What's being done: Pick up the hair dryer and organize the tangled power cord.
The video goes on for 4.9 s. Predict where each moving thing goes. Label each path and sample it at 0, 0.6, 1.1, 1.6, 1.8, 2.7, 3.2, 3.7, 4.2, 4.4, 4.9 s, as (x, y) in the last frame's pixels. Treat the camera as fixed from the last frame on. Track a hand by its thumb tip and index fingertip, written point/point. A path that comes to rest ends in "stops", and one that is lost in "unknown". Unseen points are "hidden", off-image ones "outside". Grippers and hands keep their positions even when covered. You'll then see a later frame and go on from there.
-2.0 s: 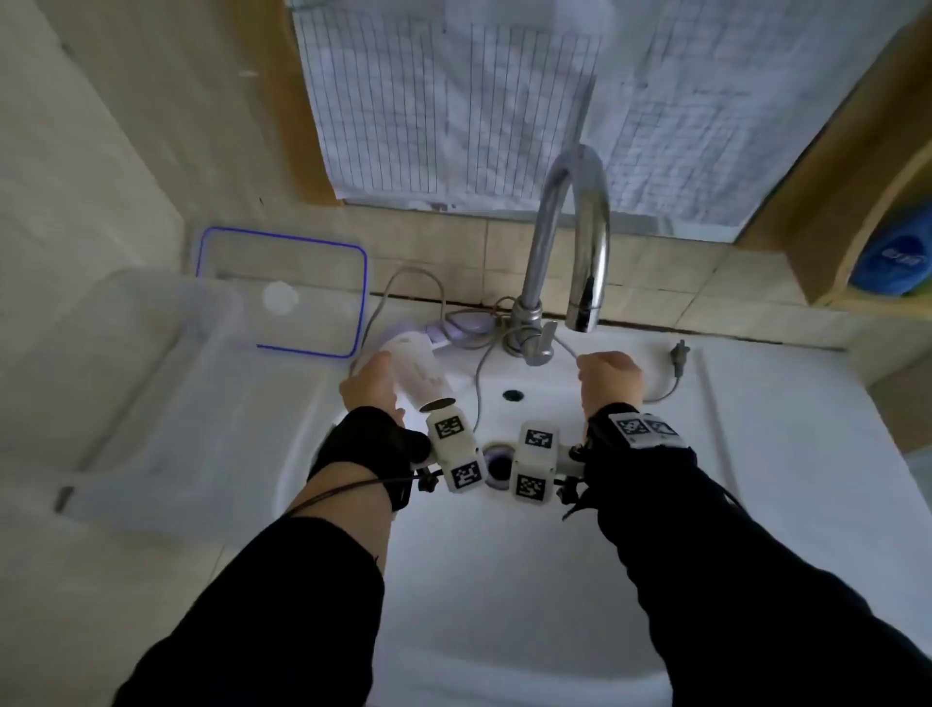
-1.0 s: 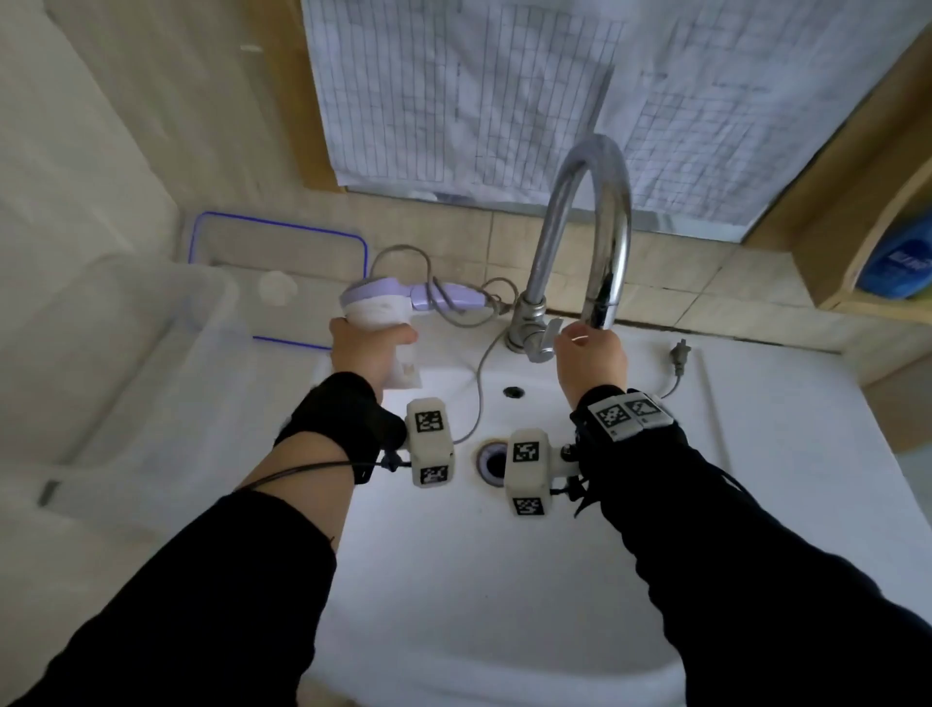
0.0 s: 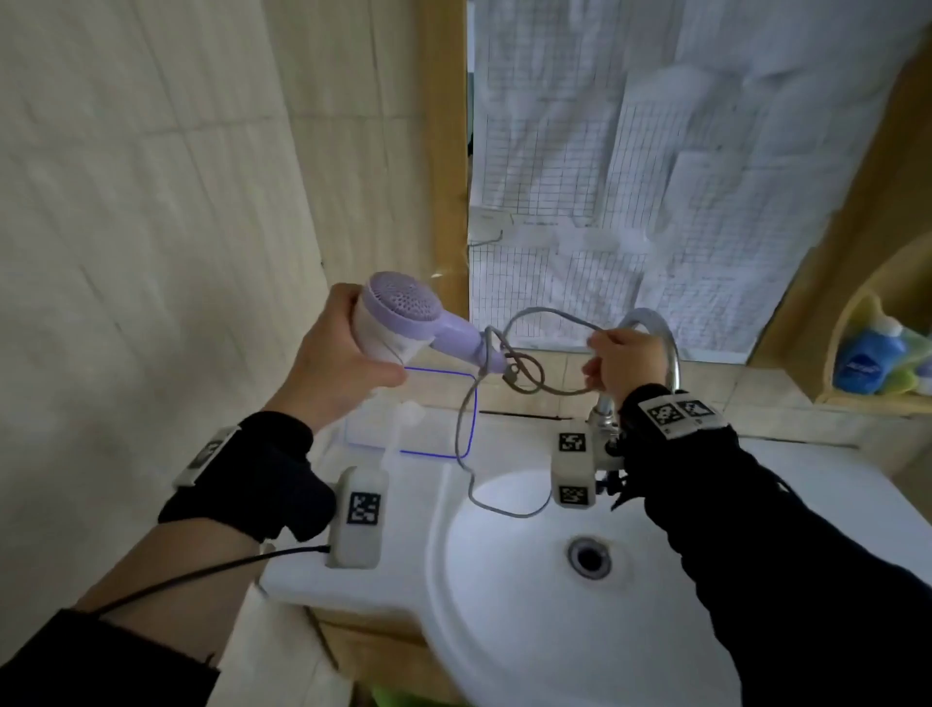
purple and white hair dryer with cord: (419, 325) (416, 294) (470, 297) (460, 403) (447, 413) (418, 385) (427, 461) (419, 456) (412, 420) (404, 438) (416, 481)
left hand: (407, 370)/(377, 305) (422, 342)/(382, 282) (475, 341)/(432, 283) (437, 448)/(435, 369) (422, 458)/(436, 381) (427, 425)/(407, 384) (411, 508)/(401, 440) (393, 514)/(410, 457) (420, 457)/(403, 414) (410, 481)/(381, 432) (379, 532)/(410, 468)
right hand: (597, 339)/(584, 350) (562, 325)/(567, 297) (526, 348)/(532, 361) (522, 397)/(529, 404) (513, 409)/(540, 420) (453, 466)/(459, 507) (491, 429)/(507, 440) (510, 435)/(515, 453) (461, 490)/(469, 509) (475, 481)/(489, 487) (500, 447)/(516, 450)

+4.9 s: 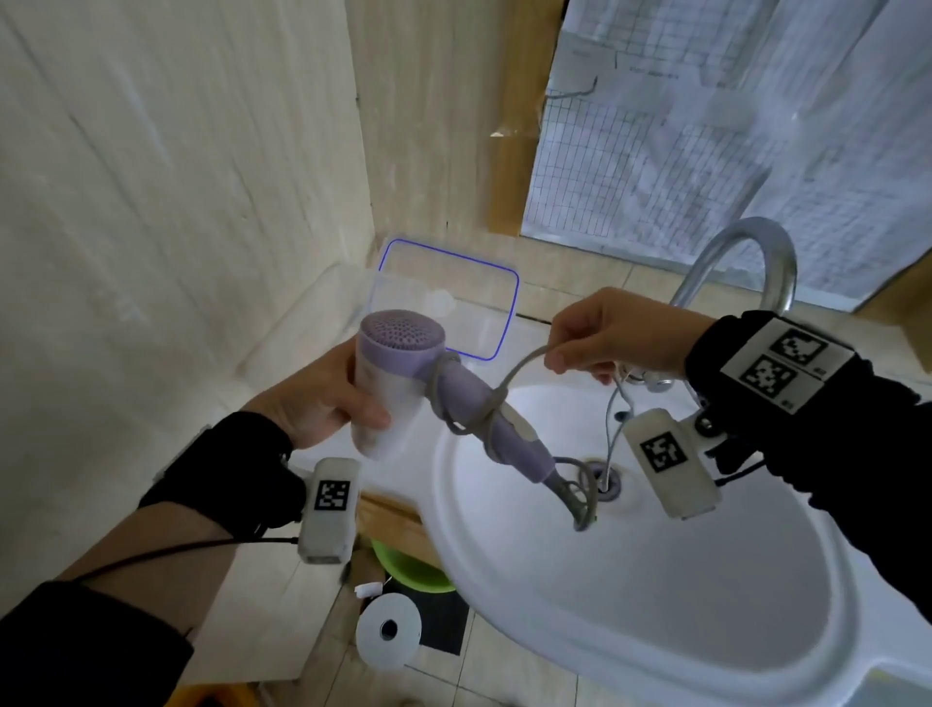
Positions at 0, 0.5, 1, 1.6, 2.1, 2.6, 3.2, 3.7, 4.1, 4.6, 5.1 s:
purple and white hair dryer with cord: (437, 385) (457, 301) (444, 357) (460, 408) (475, 300) (448, 331) (462, 399) (457, 368) (497, 306) (495, 288) (477, 336)
left hand: (388, 433)/(432, 368) (449, 358)/(453, 311) (428, 404)/(408, 333) (413, 447)/(451, 374) (460, 368)/(466, 318) (447, 378)/(410, 311) (427, 437)/(442, 359) (403, 413)/(443, 357) (467, 373)/(487, 315) (495, 337)/(471, 271) (475, 390)/(453, 319)
right hand: (543, 363)/(563, 371) (499, 408)/(495, 429) (518, 403)/(521, 415) (549, 375)/(567, 379) (512, 379)/(507, 391) (515, 418)/(507, 425) (576, 381)/(578, 386) (594, 310)/(591, 317) (575, 322)/(563, 322) (517, 384)/(524, 395) (556, 364)/(566, 356)

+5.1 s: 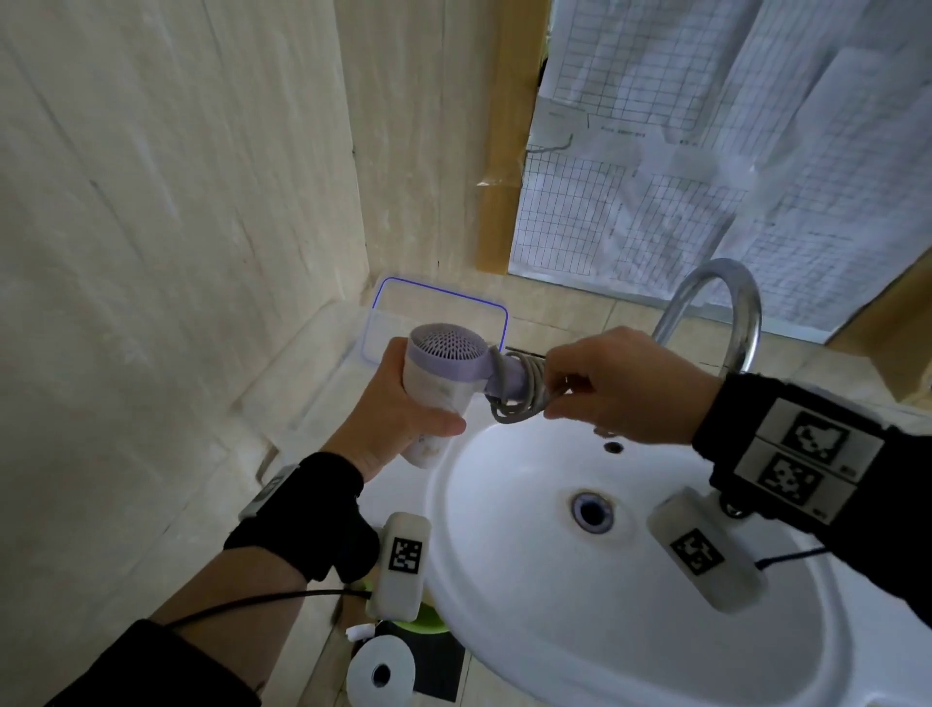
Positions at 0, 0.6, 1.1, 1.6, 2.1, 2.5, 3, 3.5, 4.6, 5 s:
purple and white hair dryer with cord: (463, 373) (470, 391) (478, 320) (425, 346) (454, 387) (466, 402) (442, 394) (459, 340) (448, 427) (442, 403)
left hand: (461, 424)/(441, 356) (428, 432)/(464, 374) (442, 382)/(474, 335) (422, 385)/(403, 333) (440, 429)/(429, 365) (429, 443)/(461, 379) (387, 435)/(430, 383) (440, 385)/(450, 335) (414, 468)/(433, 396) (391, 458)/(434, 400)
right hand: (537, 399)/(547, 391) (550, 333)/(559, 337) (502, 354)/(500, 375) (481, 417)/(502, 434) (517, 400)/(519, 393) (498, 365)/(500, 344) (540, 390)/(533, 380) (482, 403)/(471, 418) (526, 396)/(542, 384) (535, 376)/(544, 386)

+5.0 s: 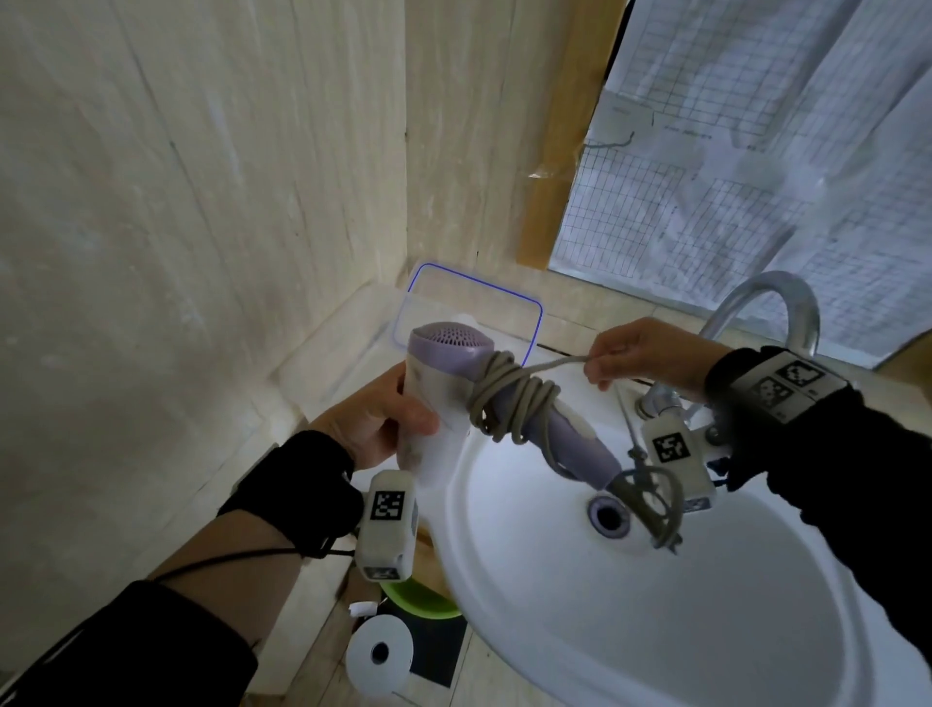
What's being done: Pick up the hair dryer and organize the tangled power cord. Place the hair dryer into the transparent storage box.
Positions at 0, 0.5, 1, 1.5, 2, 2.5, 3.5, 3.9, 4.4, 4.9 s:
purple and white hair dryer with cord: (485, 391) (502, 337) (467, 371) (490, 424) (496, 426) (481, 409) (394, 304) (398, 326) (382, 368) (378, 355)
left hand: (434, 439)/(480, 387) (491, 381)/(487, 329) (468, 408)/(441, 360) (467, 452)/(470, 394) (459, 457)/(485, 398) (458, 442)/(469, 385) (348, 296)/(330, 288) (366, 340)/(369, 344) (367, 378)/(371, 366) (371, 396)/(366, 393)
right hand: (578, 373)/(587, 384) (518, 413)/(505, 414) (531, 420)/(536, 427) (542, 387)/(535, 387) (539, 413)/(512, 418) (495, 433)/(496, 408) (397, 289)/(393, 299) (394, 312)/(389, 324) (396, 350)/(392, 342) (392, 351)/(390, 343)

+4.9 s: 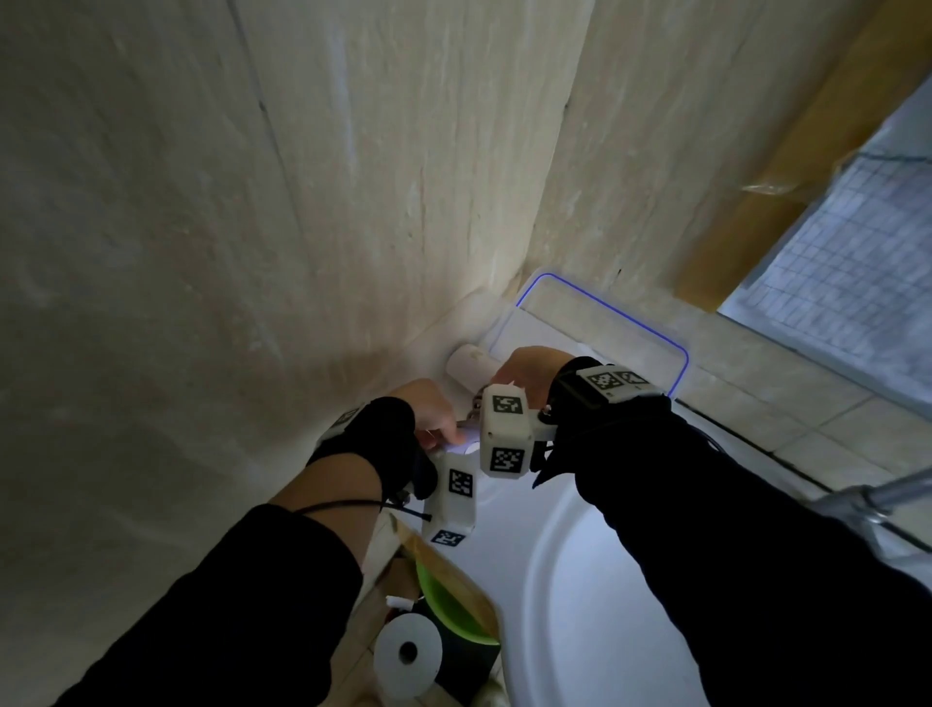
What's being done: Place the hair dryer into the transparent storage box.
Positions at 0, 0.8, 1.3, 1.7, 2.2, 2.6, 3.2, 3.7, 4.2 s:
purple and white hair dryer with cord: (475, 385) (491, 414) stops
clear lid with blue rim: (594, 341) (599, 355) (592, 361) (599, 356) (614, 330) (554, 355) (476, 381) (479, 392) (484, 393)
left hand: (460, 441)/(455, 440) (545, 270)/(553, 270) (560, 267)/(562, 285) (543, 250)/(540, 265) (517, 287)/(520, 291) (480, 423)/(476, 428) (432, 443)/(427, 487) (432, 437)/(438, 467) (440, 442)/(439, 465)
right hand: (494, 389)/(495, 383) (688, 356)/(696, 351) (681, 367)/(687, 366) (722, 349)/(704, 362) (757, 369)/(734, 382) (683, 357)/(691, 374) (569, 339)/(565, 325) (559, 335)/(555, 323) (560, 336)/(554, 323)

